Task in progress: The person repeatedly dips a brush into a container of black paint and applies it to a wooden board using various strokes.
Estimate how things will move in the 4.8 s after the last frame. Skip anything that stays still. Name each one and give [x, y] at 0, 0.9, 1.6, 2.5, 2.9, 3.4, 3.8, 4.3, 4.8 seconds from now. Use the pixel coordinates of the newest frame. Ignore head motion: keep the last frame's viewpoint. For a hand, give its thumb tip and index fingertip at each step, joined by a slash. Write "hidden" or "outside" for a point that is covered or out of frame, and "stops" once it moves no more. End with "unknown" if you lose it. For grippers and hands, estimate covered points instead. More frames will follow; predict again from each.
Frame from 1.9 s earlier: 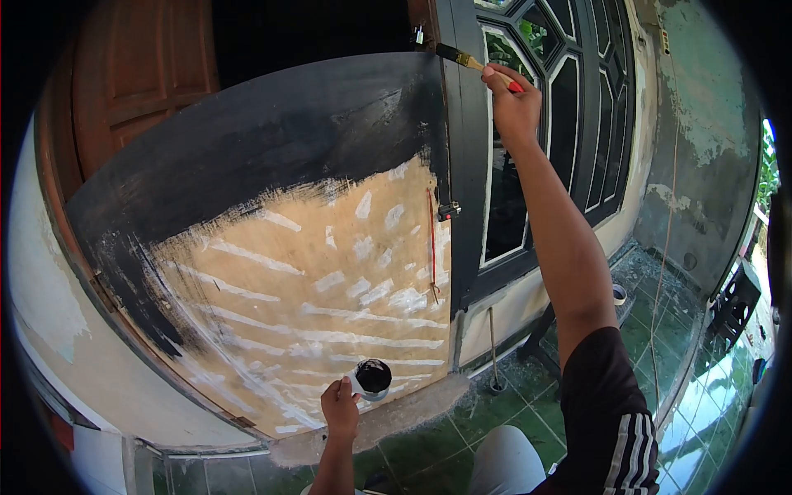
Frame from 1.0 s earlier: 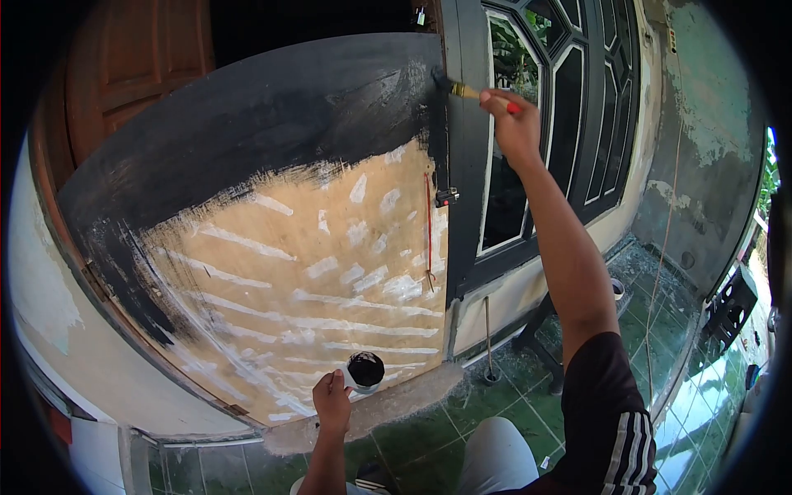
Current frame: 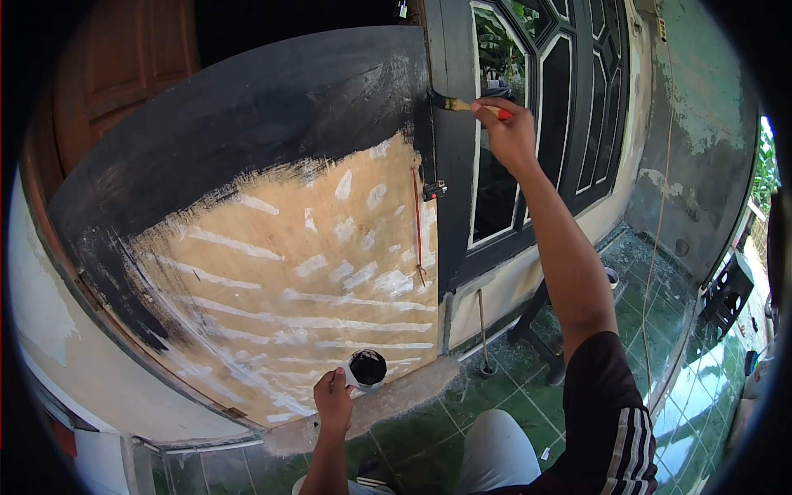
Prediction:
paintbrush with red-tipped wooden handle: [470, 106] [465, 171] [469, 111] [470, 129] [449, 180] [406, 168] [460, 108] [433, 115] [411, 133]
right hand: [478, 104]/[478, 101] [472, 165]/[473, 162] [472, 115]/[471, 115] [477, 125]/[477, 122] [453, 179]/[451, 174] [405, 183]/[402, 173] [456, 112]/[457, 106] [442, 115]/[443, 114] [417, 139]/[419, 131]

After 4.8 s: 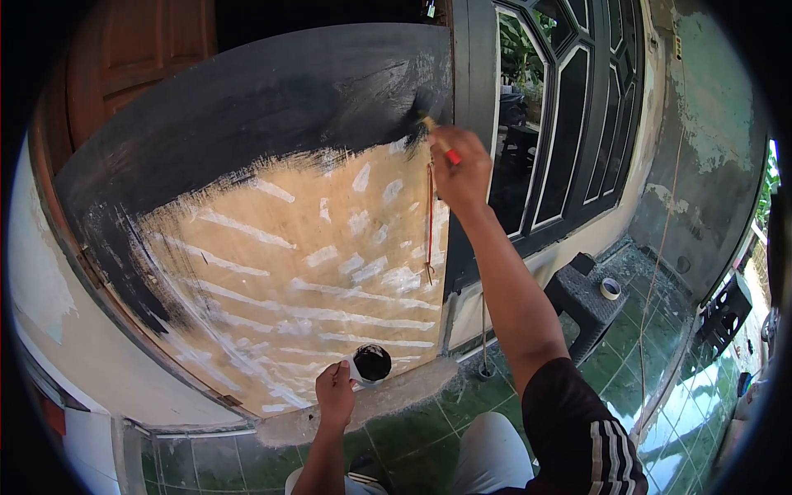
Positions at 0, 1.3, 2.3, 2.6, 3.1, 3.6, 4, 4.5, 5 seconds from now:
paintbrush with red-tipped wooden handle: [434, 131] [236, 174] [362, 141] [257, 198] [429, 154] [362, 149] [173, 162] [290, 110] [105, 172]
small handled cup of black paint: [370, 365] [360, 366] [374, 367] [363, 369] [333, 404] [303, 447] [288, 447] [268, 445] [261, 449]
left hand: [343, 362]/[353, 369] [334, 365]/[343, 365] [349, 360]/[358, 364] [341, 361]/[349, 367] [302, 403]/[313, 408] [275, 447]/[286, 451] [267, 445]/[275, 449] [250, 439]/[259, 445] [242, 442]/[252, 447]
right hand: [440, 137]/[443, 130] [242, 177]/[237, 167] [371, 147]/[372, 138] [259, 211]/[253, 204] [431, 163]/[430, 156] [374, 157]/[376, 148] [171, 167]/[167, 163] [278, 104]/[288, 98] [106, 172]/[105, 168]

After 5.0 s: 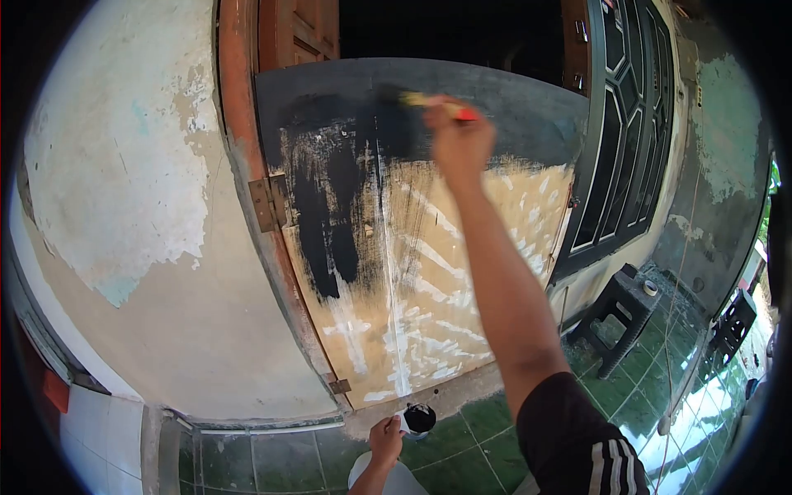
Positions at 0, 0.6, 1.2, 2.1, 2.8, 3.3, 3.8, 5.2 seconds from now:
paintbrush with red-tipped wooden handle: [428, 103] [355, 207] [367, 225] [440, 195] [493, 190] [566, 175] [480, 200] [499, 348]
small handled cup of black paint: [418, 421] [425, 420] [427, 415] [420, 408] [423, 415] [422, 419] [431, 412] [483, 363]
left hand: [397, 417]/[403, 422] [406, 417]/[410, 419] [407, 413]/[412, 415] [398, 408]/[401, 412] [400, 413]/[403, 417] [400, 417]/[403, 421] [408, 409]/[411, 415] [467, 361]/[470, 362]
right hand: [433, 104]/[432, 100] [358, 214]/[356, 207] [371, 241]/[369, 232] [446, 203]/[444, 194] [489, 195]/[491, 187] [572, 175]/[571, 174] [478, 209]/[479, 199] [498, 351]/[501, 348]

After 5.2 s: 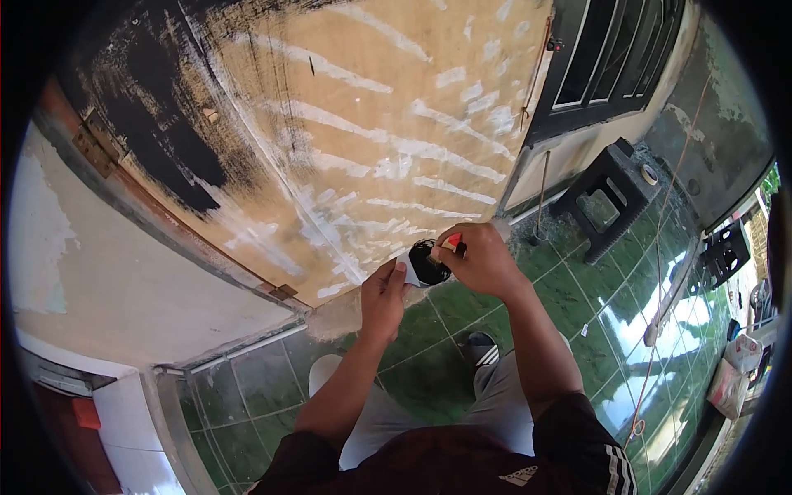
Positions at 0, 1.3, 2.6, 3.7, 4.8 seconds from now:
paintbrush with red-tipped wooden handle: [442, 247] [444, 246] [473, 161] [291, 63] [562, 18]
small handled cup of black paint: [426, 264] [428, 250] [414, 192] [380, 286] [385, 320]
left hand: [400, 264]/[408, 260] [405, 250]/[411, 249] [369, 186]/[383, 191] [349, 286]/[358, 282] [355, 323]/[361, 321]
right hand: [440, 252]/[445, 247] [443, 252]/[446, 250] [492, 159]/[489, 155] [299, 67]/[306, 57] [570, 22]/[572, 19]

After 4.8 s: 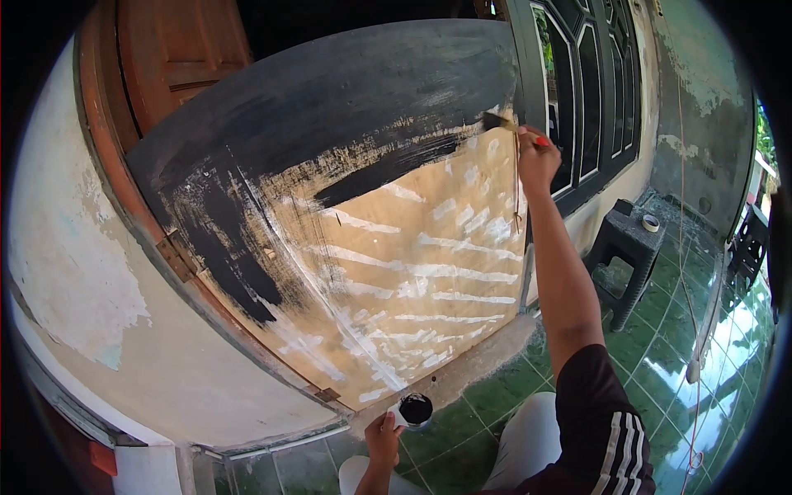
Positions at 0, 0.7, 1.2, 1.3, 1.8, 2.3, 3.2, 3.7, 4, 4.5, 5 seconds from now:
paintbrush with red-tipped wooden handle: [515, 130] [466, 138] [414, 154] [368, 176] [497, 117] [404, 197] [466, 142] [306, 198] [442, 122] [331, 191] [462, 128]
right hand: [522, 131]/[523, 126] [475, 138]/[472, 136] [411, 159]/[412, 152] [368, 176]/[371, 166] [494, 120]/[499, 114] [410, 204]/[409, 196] [467, 142]/[468, 137] [305, 207]/[306, 195] [448, 119]/[448, 119] [340, 192]/[339, 183] [455, 136]/[457, 130]

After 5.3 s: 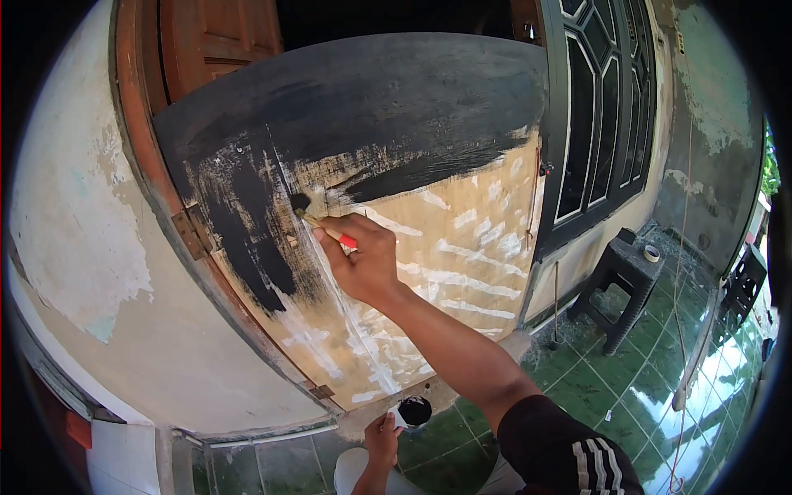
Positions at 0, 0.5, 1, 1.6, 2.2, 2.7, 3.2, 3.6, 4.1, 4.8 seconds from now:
paintbrush with red-tipped wooden handle: [321, 225] [478, 190] [500, 187] [392, 216] [465, 286] [404, 366] [400, 356] [393, 351] [387, 356] [399, 354]
small handled cup of black paint: [413, 413] [410, 418] [409, 420] [413, 414] [399, 389] [398, 375] [394, 365] [372, 350] stops
left hand: [389, 415]/[394, 415] [388, 420]/[393, 420] [385, 422]/[390, 422] [388, 416]/[393, 415] [373, 394]/[378, 390] [379, 379]/[382, 372] [373, 367]/[380, 363] [344, 350]/[354, 348] [337, 350]/[349, 349] [335, 350]/[347, 348]
right hand: [333, 230]/[330, 220] [470, 197]/[470, 189] [504, 193]/[507, 187] [403, 225]/[401, 215] [474, 287]/[475, 282] [406, 366]/[410, 362] [405, 355]/[405, 352] [397, 355]/[397, 349] stops

